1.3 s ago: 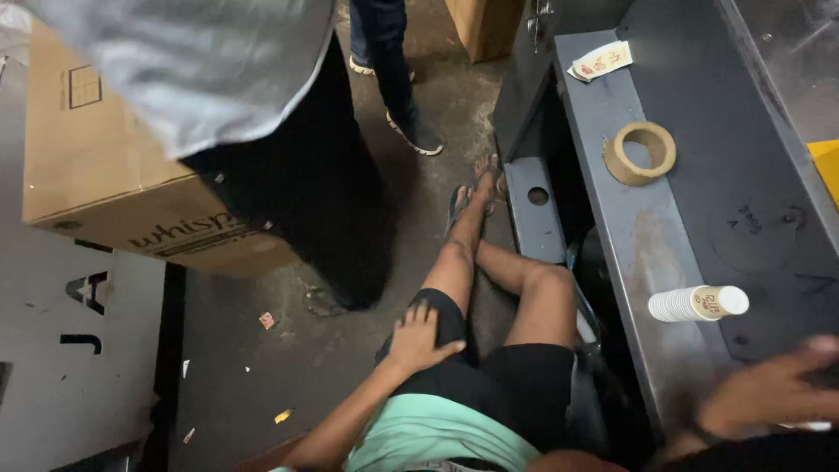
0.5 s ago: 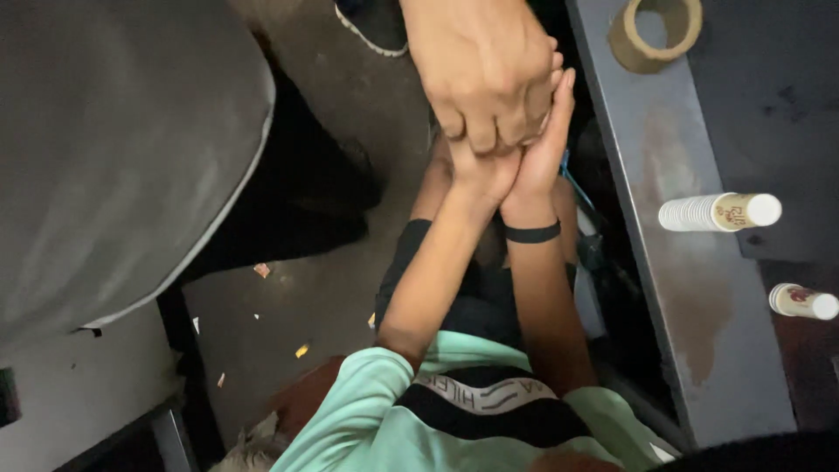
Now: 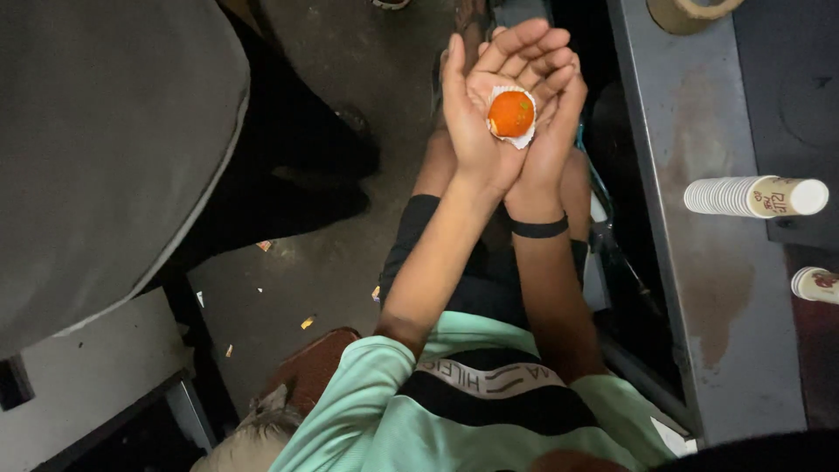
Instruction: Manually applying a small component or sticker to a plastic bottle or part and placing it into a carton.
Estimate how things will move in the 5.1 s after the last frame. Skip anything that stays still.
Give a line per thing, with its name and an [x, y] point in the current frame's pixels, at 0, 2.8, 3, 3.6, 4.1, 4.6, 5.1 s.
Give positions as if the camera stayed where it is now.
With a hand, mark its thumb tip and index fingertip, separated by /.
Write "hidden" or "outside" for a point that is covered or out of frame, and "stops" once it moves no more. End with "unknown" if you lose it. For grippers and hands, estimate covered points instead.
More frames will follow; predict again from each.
round orange sweet (laddu): [511, 113] [644, 197] [612, 217] [524, 162] [497, 131] [503, 130] [501, 116]
small white paper sweet liner: [515, 121] hidden [603, 202] [529, 154] [497, 135] [503, 133] [502, 121]
right hand: [574, 71]/[522, 38] [649, 149]/[677, 142] [698, 182]/[712, 154] [549, 166]/[571, 104] [469, 158]/[514, 105] [482, 148]/[512, 99] [490, 130]/[510, 90]

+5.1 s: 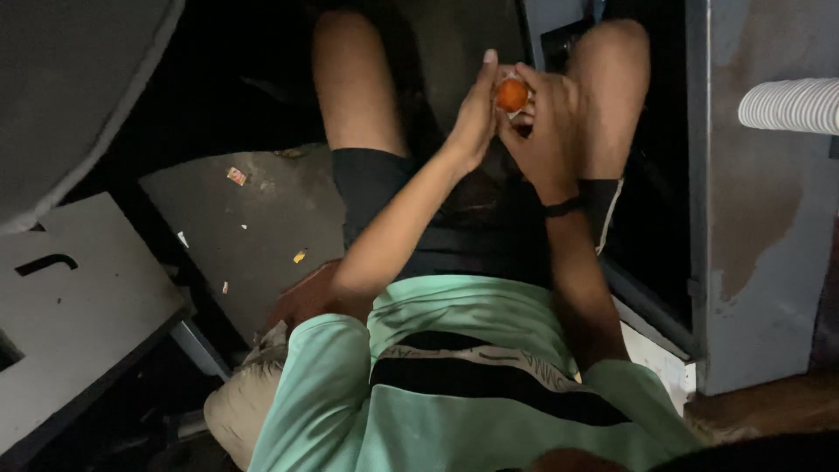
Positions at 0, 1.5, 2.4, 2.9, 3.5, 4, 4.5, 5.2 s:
round orange sweet (laddu): [511, 94] [494, 66] [486, 74] [491, 89] [472, 94] [483, 134] [488, 142] [474, 127]
small white paper sweet liner: [513, 100] [497, 69] [487, 77] [493, 93] [473, 97] [488, 138] [493, 142] [479, 131]
left hand: [487, 57]/[530, 75] [448, 36]/[516, 39] [447, 50]/[506, 50] [454, 58]/[518, 68] [446, 64]/[499, 83] [469, 94]/[507, 122] [474, 101]/[508, 133] [463, 83]/[488, 106]
right hand: [499, 110]/[522, 66] [486, 110]/[489, 103] [496, 92]/[503, 85] [506, 87]/[508, 79] [477, 111]/[490, 79] [476, 152]/[484, 113] [477, 161]/[488, 122] [468, 146]/[484, 115]

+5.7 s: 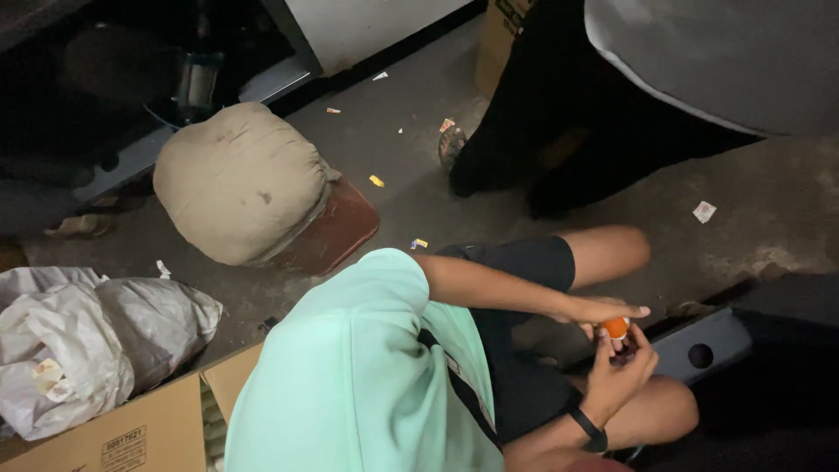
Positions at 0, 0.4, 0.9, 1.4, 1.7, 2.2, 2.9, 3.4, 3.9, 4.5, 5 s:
round orange sweet (laddu): [615, 326] [616, 324] [619, 333] [648, 356] [664, 348] [670, 346] [667, 348] [685, 360] [696, 383] outside outside
small white paper sweet liner: [615, 332] [615, 330] [616, 338] [645, 359] [666, 350] [673, 347] [670, 344] [659, 342] [658, 350] [647, 363] [653, 377]
left hand: [647, 309]/[633, 335] [647, 307]/[629, 333] [651, 317]/[634, 327] [642, 378]/[662, 377] [674, 333]/[693, 347] [682, 327]/[701, 342] [678, 328]/[703, 335] [676, 328]/[692, 345] [675, 331]/[687, 350] [671, 348]/[671, 364] [677, 364]/[676, 383]
right hand: [605, 330]/[634, 325] [604, 326]/[633, 320] [604, 333]/[637, 327] [628, 354]/[666, 359] [643, 344]/[696, 351] [647, 342]/[703, 350] [647, 344]/[689, 349] [659, 352]/[701, 358] [677, 379]/[716, 384] outside outside

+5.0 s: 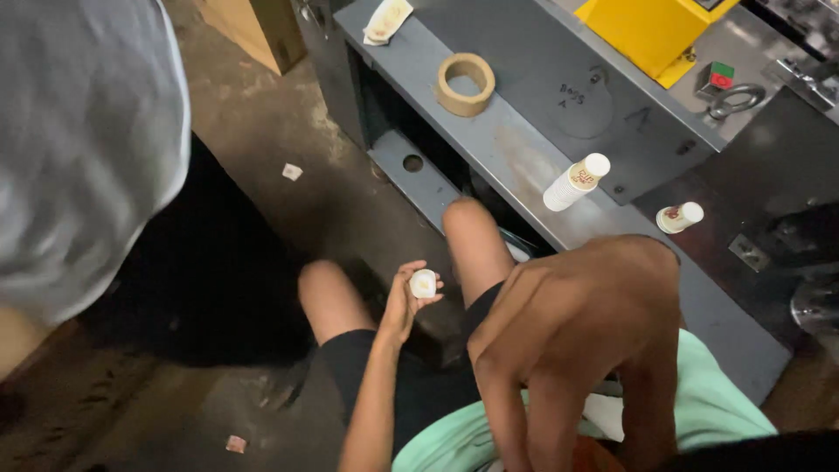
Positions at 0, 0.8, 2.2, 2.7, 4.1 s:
round orange sweet (laddu): [593, 458] [466, 450] [373, 281] [400, 295] [422, 269]
small white paper sweet liner: [423, 283] [414, 286] [400, 312] [404, 300] [421, 278]
left hand: [407, 269]/[424, 264] [400, 270]/[415, 268] [379, 295]/[400, 295] [384, 285]/[406, 283] [410, 262]/[423, 263]
right hand: outside/[566, 471] outside [397, 295]/[355, 261] [403, 300]/[395, 282] [420, 279]/[423, 255]

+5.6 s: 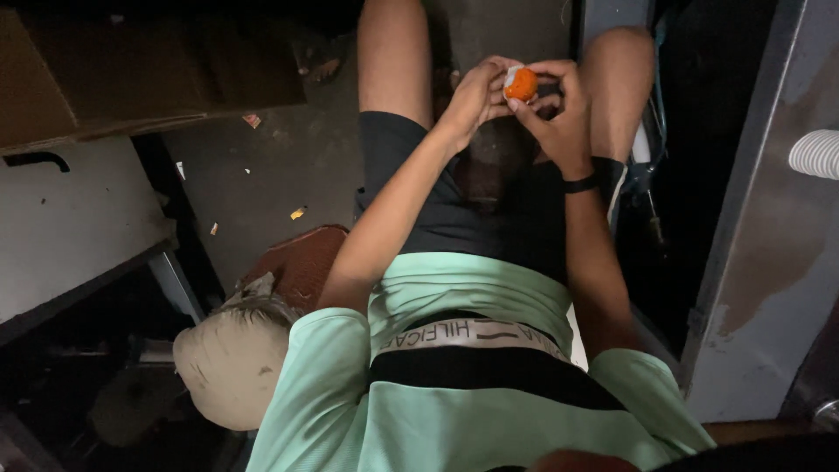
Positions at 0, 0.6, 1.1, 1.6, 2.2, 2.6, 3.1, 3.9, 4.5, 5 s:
round orange sweet (laddu): [522, 84] [527, 86] [521, 90] [507, 126] [499, 129] [491, 118] [475, 125] [484, 131] [493, 131] [493, 130]
small white paper sweet liner: [511, 79] [508, 95] [506, 94] [506, 125] [499, 130] [487, 107] [483, 104] [494, 115] stops
left hand: [493, 60]/[520, 67] [506, 67]/[526, 74] [501, 61]/[525, 71] [499, 93]/[523, 114] [484, 100]/[511, 116] [473, 72]/[506, 97] [468, 69]/[500, 93] [480, 76]/[510, 100] [486, 82]/[518, 118] [486, 84]/[516, 114]
right hand: [511, 100]/[532, 66] [515, 104]/[540, 70] [507, 109]/[533, 73] [499, 139]/[516, 108] [494, 143]/[505, 112] [480, 143]/[495, 113] [511, 153]/[530, 120] [483, 157]/[507, 127] [478, 143]/[504, 116] [480, 142]/[507, 116]

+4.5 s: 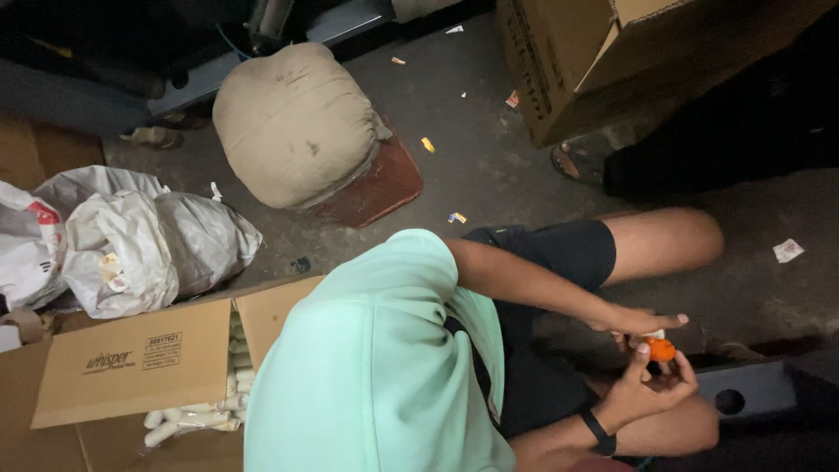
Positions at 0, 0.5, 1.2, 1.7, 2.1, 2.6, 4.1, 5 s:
round orange sweet (laddu): [661, 350] [660, 349] [651, 337] [683, 339] [699, 356] [701, 362] [689, 360] [626, 345]
small white paper sweet liner: [652, 337] [648, 336] [642, 325] [670, 319] [680, 335] [686, 339] [675, 340] [611, 332]
left hand: [682, 319]/[654, 354] [682, 321]/[655, 351] [672, 309]/[653, 327] [689, 301]/[681, 331] [707, 308]/[699, 341] [717, 319]/[701, 344] [707, 324]/[693, 349] [644, 314]/[627, 346]
right hand: [645, 342]/[677, 355] [646, 342]/[676, 356] [641, 331]/[671, 343] [667, 343]/[709, 351] [676, 350]/[719, 361] [679, 354]/[723, 367] [668, 353]/[712, 364] [612, 347]/[644, 348]

